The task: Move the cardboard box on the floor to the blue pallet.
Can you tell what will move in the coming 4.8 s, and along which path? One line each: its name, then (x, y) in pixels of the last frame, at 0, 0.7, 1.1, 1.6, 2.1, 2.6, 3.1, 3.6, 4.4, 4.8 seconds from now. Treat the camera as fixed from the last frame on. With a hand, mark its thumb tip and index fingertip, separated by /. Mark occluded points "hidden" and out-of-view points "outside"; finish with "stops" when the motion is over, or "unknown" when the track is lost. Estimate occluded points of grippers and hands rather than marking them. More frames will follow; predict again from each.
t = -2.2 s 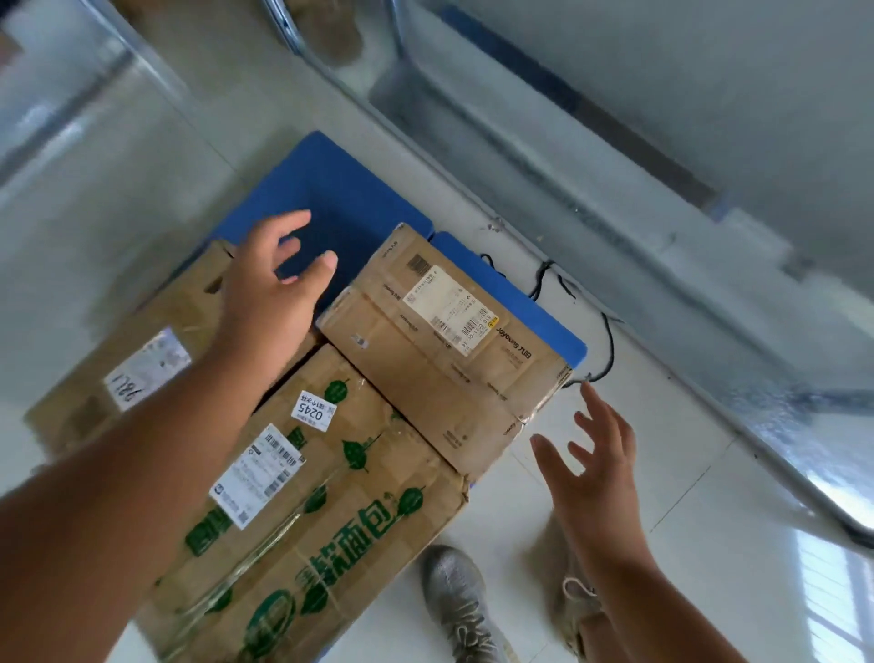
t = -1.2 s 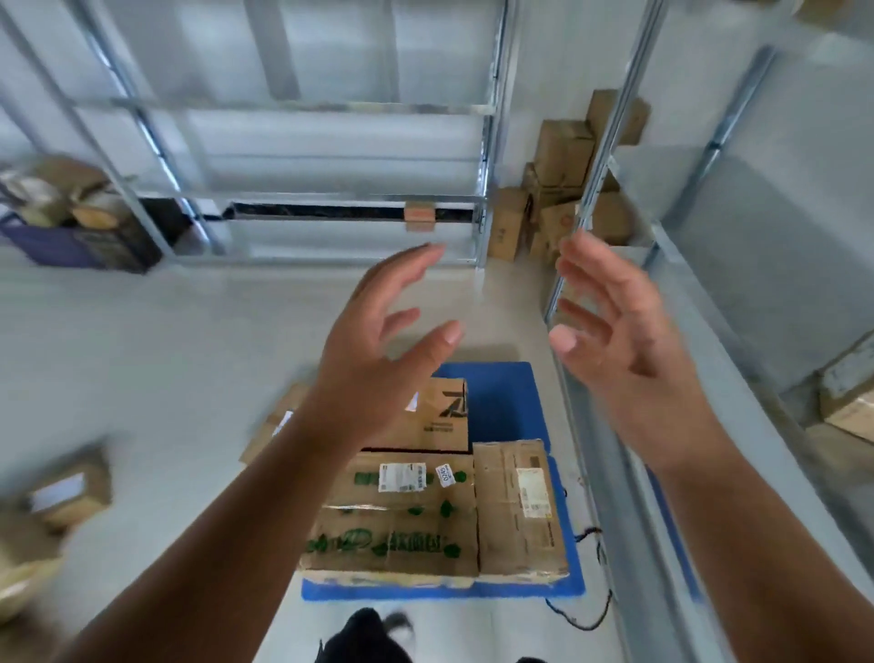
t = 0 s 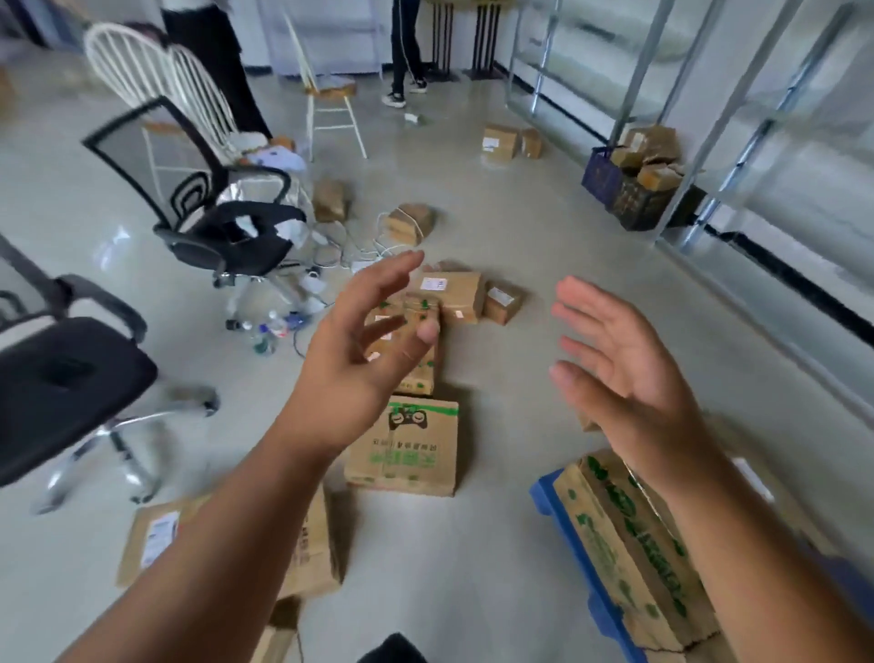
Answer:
small cardboard box with black fragile symbol: (306, 544) (306, 544) (306, 544) (306, 544) (306, 544) (295, 545) (308, 547) (309, 456) (504, 300) outside
left hand: (430, 321)/(420, 259) (22, 546)/outside outside (75, 547)/(48, 528) (261, 545)/(238, 554) (310, 566)/(273, 595) (305, 575)/(255, 590) (284, 483)/(239, 469) (429, 334)/(388, 238) (872, 523)/(841, 337)
right hand: (554, 372)/(561, 288) (218, 429)/(184, 360) (120, 503)/(86, 434) (170, 458)/(156, 420) (270, 475)/(252, 458) (306, 512)/(288, 491) (337, 518)/(321, 485) (345, 447)/(336, 404) (590, 382)/(672, 281) outside

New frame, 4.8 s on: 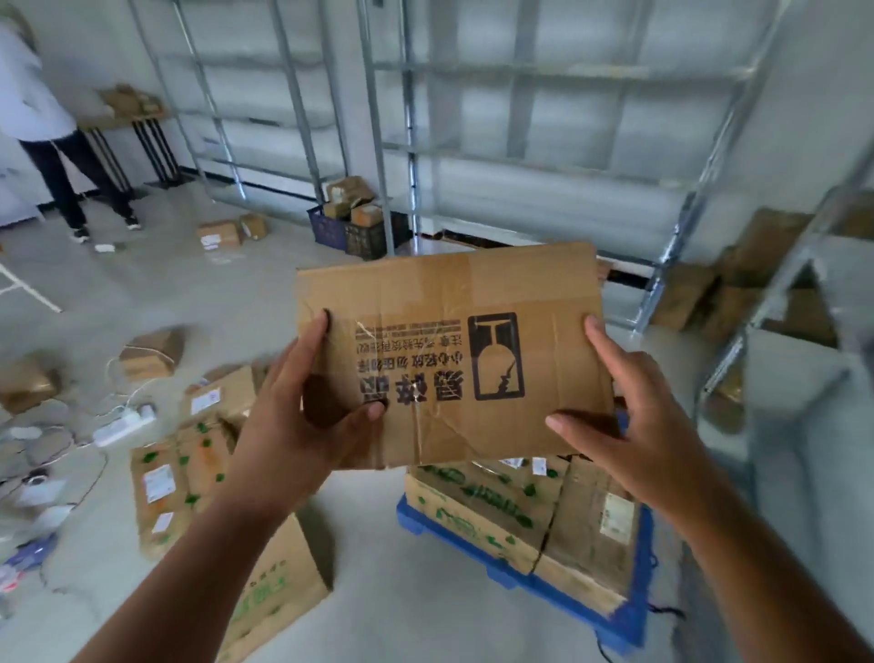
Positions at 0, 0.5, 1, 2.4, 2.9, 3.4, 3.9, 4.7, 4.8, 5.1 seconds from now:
small cardboard box with black fragile symbol: (455, 355) (648, 320) (686, 326) (719, 315) (718, 337) (681, 376) (646, 433) (617, 455) stops
left hand: (379, 415)/(320, 312) (576, 354)/(542, 262) (616, 335)/(600, 267) (636, 298)/(634, 295) (657, 308)/(643, 317) (631, 382)/(626, 351) (607, 444)/(598, 404) (596, 460)/(584, 441) stops
right hand: (551, 421)/(597, 318) (742, 396)/(832, 311) (759, 381)/(842, 320) (842, 311)/(816, 326) (809, 341)/(812, 344) (722, 399)/(742, 385) (680, 459)/(695, 450) (652, 488)/(664, 466) (652, 489)/(663, 467) (648, 483)/(664, 465)

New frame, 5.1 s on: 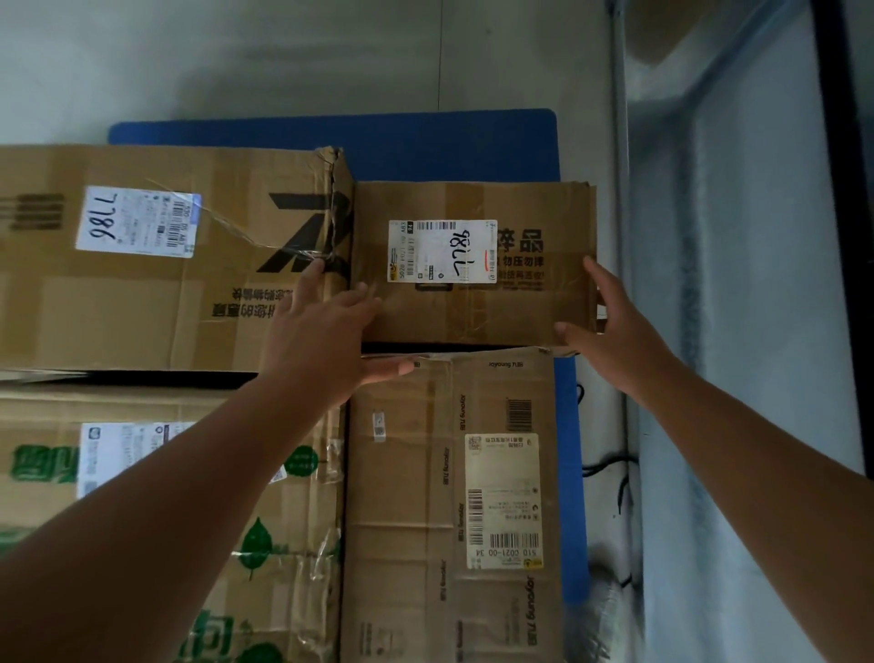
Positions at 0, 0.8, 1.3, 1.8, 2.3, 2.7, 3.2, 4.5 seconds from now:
small cardboard box with black fragile symbol: (474, 265) (453, 266) stops
left hand: (419, 366)/(381, 294) (397, 323)/(368, 276) unknown
right hand: (555, 324)/(586, 255) (570, 299)/(608, 234) unknown

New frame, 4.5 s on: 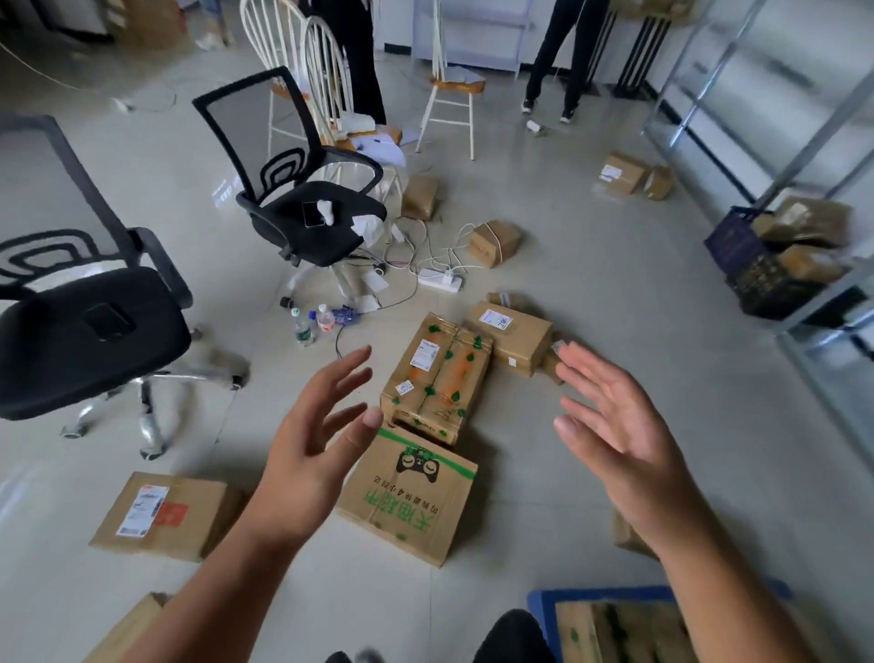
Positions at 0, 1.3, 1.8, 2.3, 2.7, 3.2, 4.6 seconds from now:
large cardboard box with green leaves and orange print: (437, 376) (437, 376) (437, 376) (437, 376) (437, 376) (437, 376) (468, 353)
left hand: (379, 413)/(373, 355) (402, 201)/(413, 193) (455, 225)/(473, 211) (440, 228)/(462, 228) (437, 238)/(454, 242) (444, 305)/(458, 303) (479, 304)/(520, 299)
right hand: (560, 422)/(564, 350) (487, 245)/(511, 233) (518, 292)/(553, 290) (461, 299)/(493, 301) (420, 303)/(451, 311) (408, 359)/(429, 373) (426, 391)/(452, 423)

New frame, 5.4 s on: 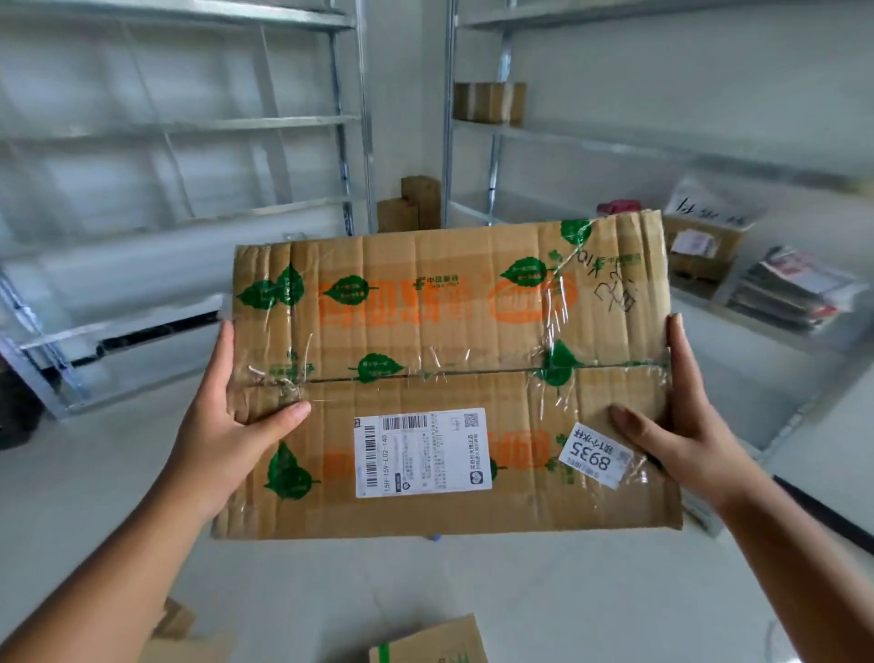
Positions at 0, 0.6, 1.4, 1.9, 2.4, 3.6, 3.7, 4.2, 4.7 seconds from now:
large cardboard box with green leaves and orange print: (448, 379) (474, 302) (553, 257) (560, 247) (583, 233) (505, 263) (499, 271) (468, 334) (459, 372)
left hand: (309, 408)/(224, 313) (346, 311)/(282, 218) (447, 275)/(390, 200) (464, 270)/(407, 207) (535, 244)/(486, 196) (476, 275)/(440, 249) (472, 280)/(438, 254) (444, 343)/(408, 332) (438, 385)/(408, 375)
right hand: (615, 413)/(677, 316) (644, 353)/(724, 245) (692, 279)/(744, 199) (688, 263)/(724, 185) (668, 240)/(681, 187) (557, 248)/(555, 218) (548, 257)/(545, 224) (513, 310)/(501, 291) (499, 350)/(490, 334)

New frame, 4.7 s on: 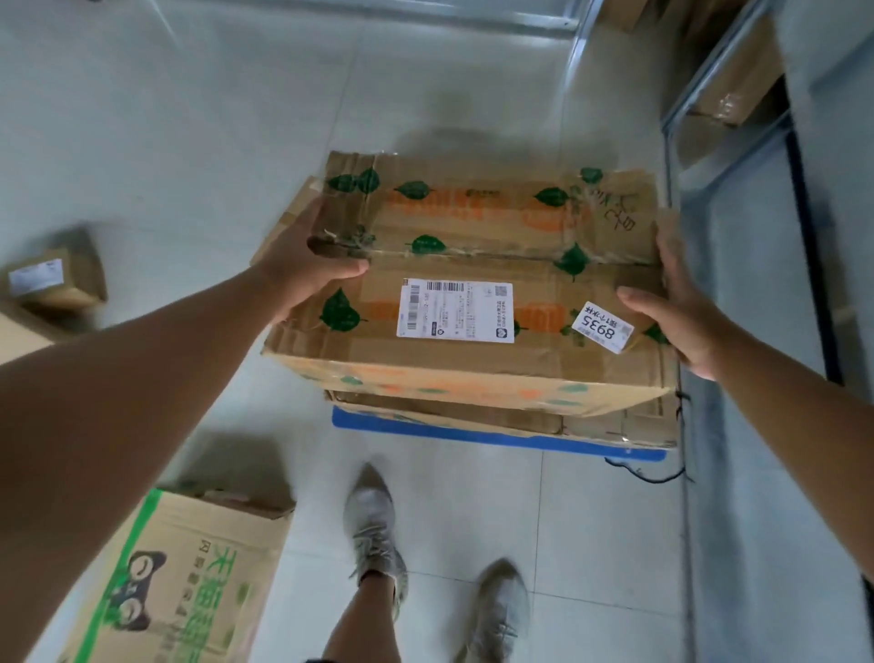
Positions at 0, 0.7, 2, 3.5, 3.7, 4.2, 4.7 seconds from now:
large cardboard box with green leaves and orange print: (481, 273) (473, 313) (476, 309) (469, 315) (470, 313) (468, 309) (473, 317)
left hand: (368, 280)/(337, 207) (370, 313)/(346, 244) (388, 308)/(341, 244) (345, 320)/(327, 263) (309, 325)/(318, 314) (308, 360)/(312, 348) (314, 406)/(329, 372)
right hand: (611, 299)/(641, 235) (591, 339)/(621, 278) (574, 358)/(610, 291) (602, 356)/(634, 309) (603, 356)/(629, 315) (610, 356)/(598, 337) (614, 359)/(599, 346)

